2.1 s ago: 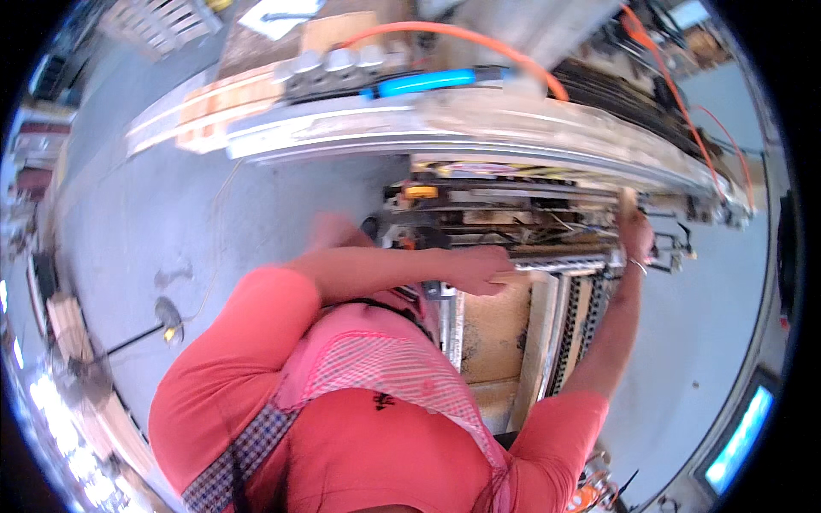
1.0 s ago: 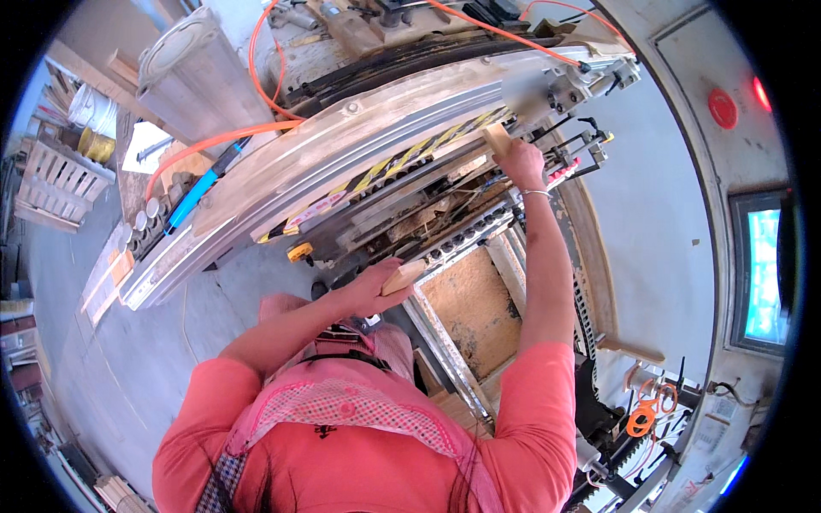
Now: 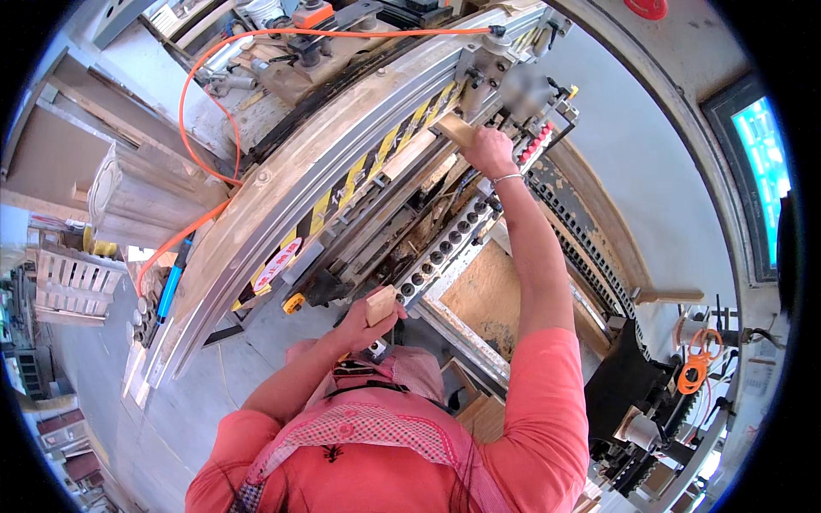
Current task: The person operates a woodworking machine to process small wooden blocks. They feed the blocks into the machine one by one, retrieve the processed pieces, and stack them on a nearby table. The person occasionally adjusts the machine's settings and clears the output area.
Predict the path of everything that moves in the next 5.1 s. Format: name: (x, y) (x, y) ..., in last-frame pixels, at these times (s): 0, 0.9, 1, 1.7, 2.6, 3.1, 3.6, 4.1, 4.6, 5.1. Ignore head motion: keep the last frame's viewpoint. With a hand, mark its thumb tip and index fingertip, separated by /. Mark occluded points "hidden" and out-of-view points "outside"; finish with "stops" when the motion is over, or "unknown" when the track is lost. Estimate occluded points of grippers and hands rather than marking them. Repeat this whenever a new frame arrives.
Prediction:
small wooden block: (380, 305) (381, 310) (382, 309) (278, 376) (208, 268) (205, 274) hidden hidden hidden hidden
small wooden block: (457, 132) (456, 130) (459, 130) (463, 131) (471, 148) (476, 160) stops
left hand: (396, 319)/(398, 306) (398, 320)/(399, 316) (398, 320)/(400, 316) (270, 367)/(277, 362) (203, 270)/(205, 266) (199, 270)/(199, 267) (230, 327)/(230, 323) (329, 308)/(318, 295) stops
right hand: (465, 151)/(479, 142) (467, 146)/(476, 142) (468, 145)/(477, 142) (464, 140)/(483, 133) (441, 381)/(444, 375) (408, 419)/(414, 413) (378, 441)/(384, 437) (369, 456)/(374, 453) stops

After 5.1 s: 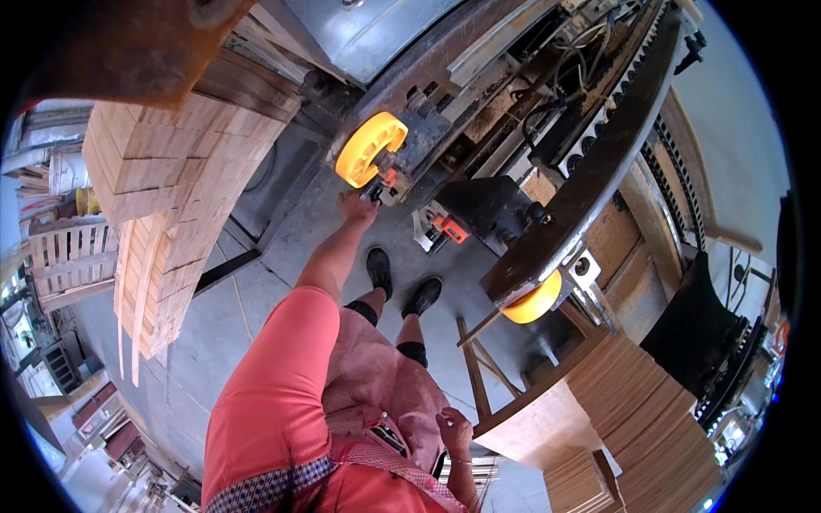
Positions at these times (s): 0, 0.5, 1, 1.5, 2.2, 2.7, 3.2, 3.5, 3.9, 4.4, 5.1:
small wooden block: (690, 10) (690, 10) (690, 10) (690, 10) (690, 10) (690, 10) (690, 10) (690, 10) outside (671, 65) (594, 130)
small wooden block: hidden hidden hidden hidden hidden (684, 469) (752, 377) (698, 18) outside (704, 94) outside
left hand: (377, 203)/(369, 191) (379, 202)/(369, 189) (373, 266)/(357, 237) (383, 284)/(385, 258) (506, 231)/(522, 210) (577, 227)/(591, 216) (588, 248)/(602, 232) (627, 217)/(634, 197) (586, 194)/(588, 163) (698, 135)/(675, 91) (617, 137)/(610, 122)
right hand: (438, 416)/(444, 411) (436, 416)/(443, 410) (468, 418)/(480, 412) (670, 474)/(675, 471) (740, 341)/(747, 343) (666, 472)/(678, 479) (727, 412)/(750, 402) unknown

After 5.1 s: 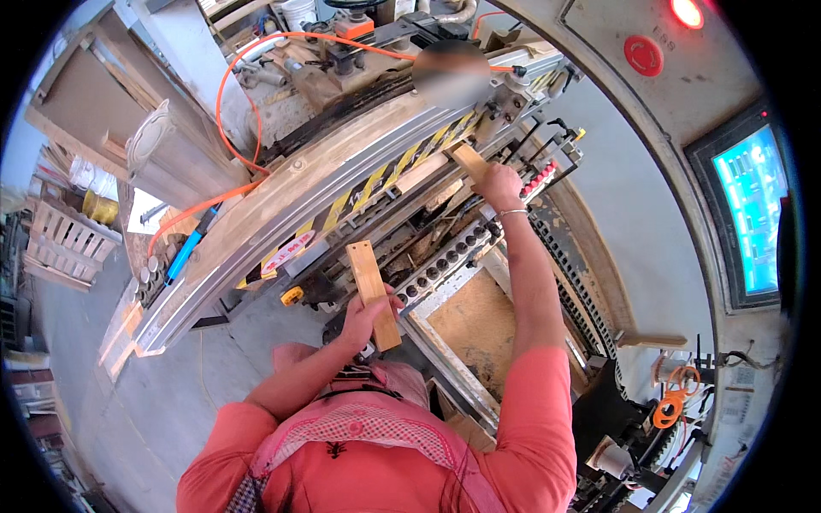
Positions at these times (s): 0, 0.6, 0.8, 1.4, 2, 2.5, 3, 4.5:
right hand: (475, 188)/(491, 178) (474, 181)/(492, 180) (474, 180)/(490, 178) (469, 174)/(489, 173) (462, 169)/(480, 167) (471, 172)/(480, 169) (474, 172)/(478, 169) (470, 170)/(485, 165)

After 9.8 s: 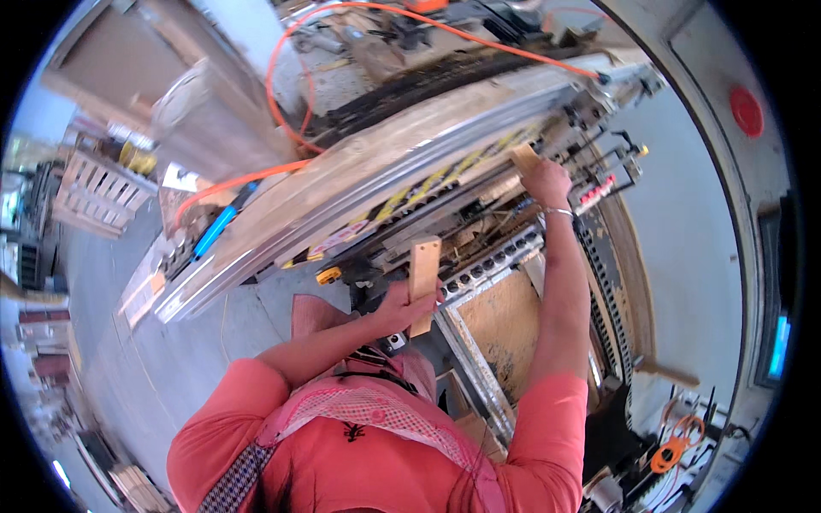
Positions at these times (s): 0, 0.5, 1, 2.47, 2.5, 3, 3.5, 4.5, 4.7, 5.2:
small wooden block: (423, 286) (292, 327) (221, 225) hidden hidden hidden hidden hidden hidden hidden
small wooden block: (526, 160) (529, 173) (533, 189) (533, 189) (533, 189) (533, 189) (533, 189) (464, 258) (462, 273) (437, 289)
small wooden block: hidden hidden hidden hidden hidden outside (547, 231) (488, 261) (490, 241) (532, 167)
left hand: (433, 299)/(439, 287) (306, 335)/(306, 320) (224, 230)/(224, 227) (238, 257)/(241, 245) (241, 264)/(244, 253) (277, 290)/(282, 279) (345, 309)/(354, 299) (478, 288)/(484, 261) (469, 287)/(474, 270) (444, 307)/(447, 286)
right hand: (530, 175)/(539, 172) (537, 181)/(557, 172) (500, 302)/(518, 294) (479, 490)/(486, 495) (484, 499)/(491, 507) outside (549, 268)/(564, 264) (493, 299)/(504, 272) (504, 280)/(512, 258) (539, 195)/(550, 188)

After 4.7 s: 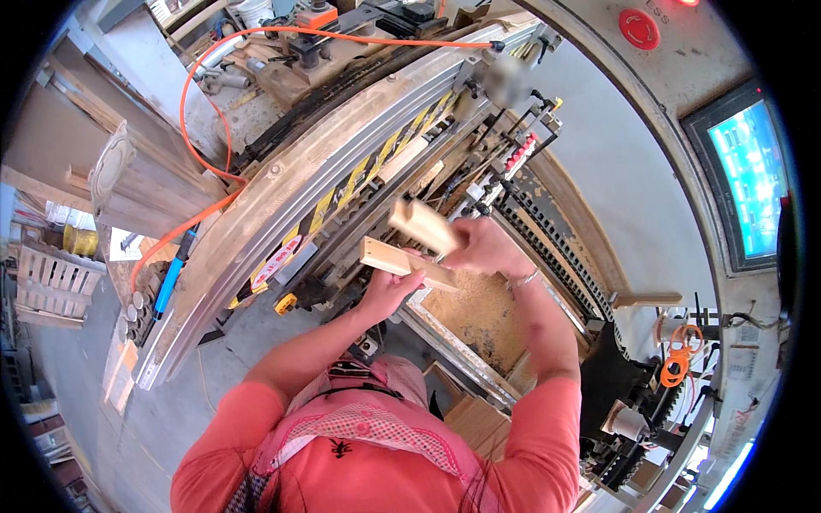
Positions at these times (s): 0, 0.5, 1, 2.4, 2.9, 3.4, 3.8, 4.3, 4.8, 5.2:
small wooden block: (408, 264) (389, 286) (388, 283) (391, 280) (392, 281) (391, 281) (391, 280) (384, 281) (388, 279) (381, 284)
small wooden block: (426, 227) (450, 148) (453, 146) (452, 143) stops
left hand: (420, 276)/(420, 259) (403, 302)/(399, 282) (403, 301)/(400, 281) (398, 298)/(394, 277) (397, 297)/(393, 276) (396, 297)/(392, 275) (397, 297)/(393, 275) (393, 296)/(397, 278) (386, 282)/(396, 273) (390, 283)/(394, 275)
right hand: (450, 259)/(452, 237) (464, 171)/(473, 162) (458, 167)/(475, 156) (460, 164)/(475, 156) (457, 160)/(472, 156) (454, 156)/(465, 152) (455, 155)/(463, 152) (453, 155)/(465, 150) stops

